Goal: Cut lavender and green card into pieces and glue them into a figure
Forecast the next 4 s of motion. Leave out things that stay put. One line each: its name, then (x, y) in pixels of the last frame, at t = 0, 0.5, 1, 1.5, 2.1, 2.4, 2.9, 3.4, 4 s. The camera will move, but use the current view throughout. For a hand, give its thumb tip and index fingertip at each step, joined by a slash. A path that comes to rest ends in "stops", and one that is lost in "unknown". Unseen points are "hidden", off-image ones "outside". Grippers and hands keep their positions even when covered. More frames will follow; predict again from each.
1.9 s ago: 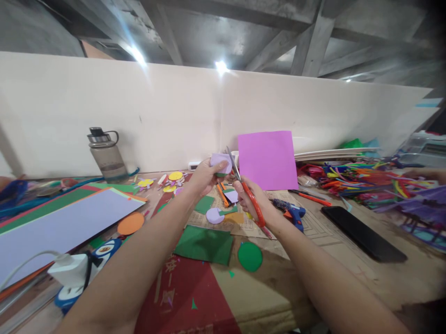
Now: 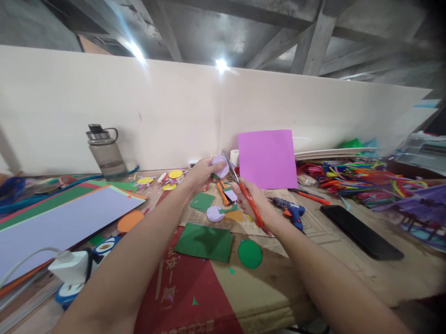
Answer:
left hand: (231, 165)/(225, 167) (229, 169)/(222, 169) (232, 173)/(224, 176) (228, 175)/(222, 176) (232, 160)/(228, 161) (237, 163)/(229, 164) (234, 165)/(228, 165) (232, 168)/(227, 168) (232, 172)/(227, 169)

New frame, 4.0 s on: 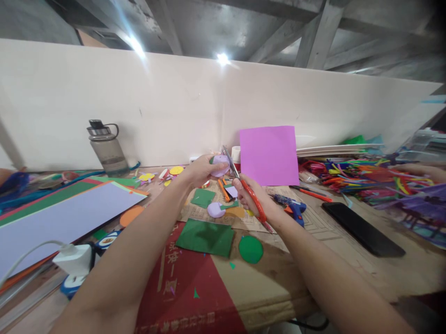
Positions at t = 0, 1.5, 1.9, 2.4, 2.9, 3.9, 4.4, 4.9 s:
red-handled scissors: (246, 187) (245, 189) (247, 188) (243, 206) (232, 226) (226, 229) stops
lavender card disc: (220, 165) (218, 168) (221, 170) (200, 159) (188, 173) (167, 166) (177, 168) (178, 165)
lavender and green card offcuts: hidden hidden (227, 201) (227, 201) (224, 203) (221, 207) (203, 230) (191, 283)
left hand: (233, 168)/(228, 165) (230, 168)/(225, 168) (230, 170)/(227, 171) (207, 152)/(202, 157) (194, 168)/(188, 168) (170, 161)/(164, 165) (179, 165)/(171, 168) (181, 168)/(178, 167)
right hand: (231, 185)/(238, 189) (230, 186)/(236, 192) (233, 180)/(237, 192) (229, 205)/(230, 202) (234, 218)/(232, 217) (230, 208)/(230, 208) (210, 245)/(213, 245) (205, 201)/(206, 203)

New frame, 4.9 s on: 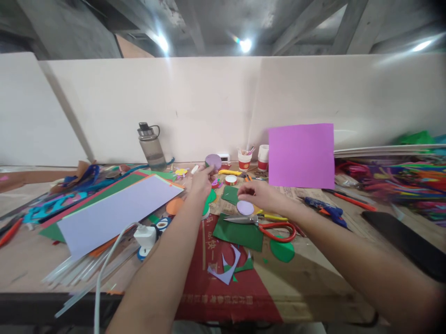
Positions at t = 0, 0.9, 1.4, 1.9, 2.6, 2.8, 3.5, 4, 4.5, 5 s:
lavender card disc: (213, 162) (196, 158) (195, 160) (210, 173) (234, 184) (244, 184) (247, 190) (243, 183) (240, 182) (232, 182)
green card disc: hidden hidden hidden hidden hidden (250, 179) (256, 187) (252, 180) (251, 178) (252, 176)
red paper cup ring: (231, 181) (231, 181) (230, 181) (233, 171) (244, 174) (255, 180) (260, 188) (256, 182) (256, 179) (243, 172)
white paper cup bottom: (231, 179) (231, 179) (230, 179) (233, 170) (245, 173) hidden hidden hidden hidden (245, 172)
left hand: (215, 166)/(212, 164) (200, 160)/(196, 163) (197, 160)/(194, 159) (213, 161)/(214, 165) (241, 168)/(244, 174) (256, 188)/(256, 174) (254, 195)/(264, 176) (253, 191)/(258, 170) (255, 183)/(254, 174) (243, 168)/(243, 172)
right hand: (240, 197)/(239, 199) (241, 197)/(241, 197) (230, 184)/(232, 175) (232, 177)/(231, 166) (244, 180)/(244, 165) (261, 169)/(246, 173) (263, 171)/(251, 178) (260, 173)/(251, 178) (258, 174)/(249, 180) (254, 176)/(250, 178)

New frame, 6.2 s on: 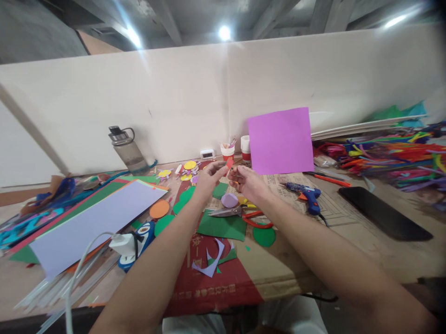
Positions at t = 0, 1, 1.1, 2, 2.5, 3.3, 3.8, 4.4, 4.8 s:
lavender card disc: hidden (217, 172) (217, 173) (217, 173) (218, 174) (209, 179) (220, 188) (223, 190) (222, 186)
green card disc: hidden (227, 165) (227, 165) (229, 166) (228, 168) (212, 164) (227, 174) stops
red paper cup ring: (229, 163) (234, 166) (234, 166) (235, 169) (235, 170) (211, 170) (227, 179) stops
white paper cup bottom: hidden hidden hidden (236, 171) (233, 182) (229, 198) stops
left hand: (229, 168)/(227, 163) (230, 171)/(228, 161) (231, 172)/(229, 161) (231, 173)/(229, 163) (232, 176)/(229, 163) (207, 161)/(212, 165) (221, 170)/(227, 172) (222, 166)/(231, 177) (218, 166)/(227, 172)
right hand: (236, 165)/(237, 170) (233, 168)/(233, 165) (232, 169)/(234, 165) (236, 165)/(232, 164) (235, 167)/(235, 169) (227, 184)/(228, 186) (226, 186)/(226, 167) unknown

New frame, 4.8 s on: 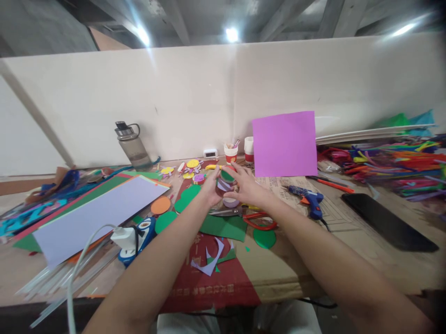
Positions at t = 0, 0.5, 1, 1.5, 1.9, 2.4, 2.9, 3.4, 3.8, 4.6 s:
lavender card disc: (224, 186) (230, 175) (232, 172) (236, 170) (233, 176) (232, 175) (233, 174) (234, 173) (236, 174) (222, 165)
green card disc: (226, 175) (235, 167) (229, 182) (227, 176) hidden hidden hidden (224, 175) (222, 184) (221, 189)
red paper cup ring: (227, 180) (228, 182) (230, 184) (227, 182) (227, 179) (227, 176) (227, 173) (224, 183) (221, 190) (221, 192)
left hand: (221, 166)/(229, 172) (219, 163)/(233, 171) (222, 166)/(234, 169) (221, 167)/(234, 170) (227, 168)/(237, 169) (224, 168)/(235, 167) (225, 168)/(235, 167) (222, 167)/(231, 170) (221, 179)/(222, 180) (224, 168)/(221, 167)
right hand: (226, 194)/(223, 168) (233, 177)/(230, 180) (235, 174)/(237, 175) (239, 168)/(244, 171) (238, 173)/(242, 172) (238, 172)/(241, 172) (238, 172)/(241, 172) (237, 171)/(242, 172) (238, 172)/(242, 173) (236, 175)/(236, 167)

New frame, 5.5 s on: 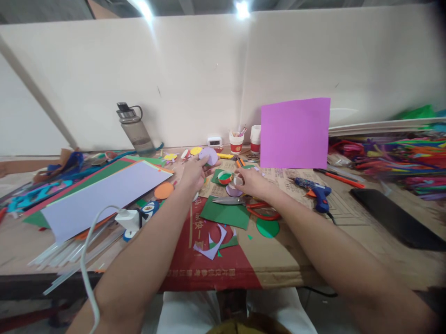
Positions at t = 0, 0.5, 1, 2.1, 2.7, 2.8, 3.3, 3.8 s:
lavender card disc: (208, 157) (179, 146) (219, 164) (227, 166) (227, 174) (228, 173) (225, 171) (222, 169)
stacked lavender and green card squares: (252, 172) (252, 172) (252, 172) (252, 172) (252, 172) (253, 172) (251, 153) (244, 152)
left hand: (211, 155)/(211, 153) (180, 143)/(182, 144) (220, 168)/(216, 160) (224, 165)/(221, 167) (224, 168)/(221, 168) (222, 168)/(220, 168) (221, 168)/(219, 166) (217, 168)/(217, 165)
right hand: (236, 185)/(235, 176) (237, 189)/(234, 176) (241, 173)/(241, 165) (264, 153)/(263, 154) (253, 182)/(252, 175) (255, 179)/(252, 175) (262, 156)/(255, 156) (254, 157)/(248, 157)

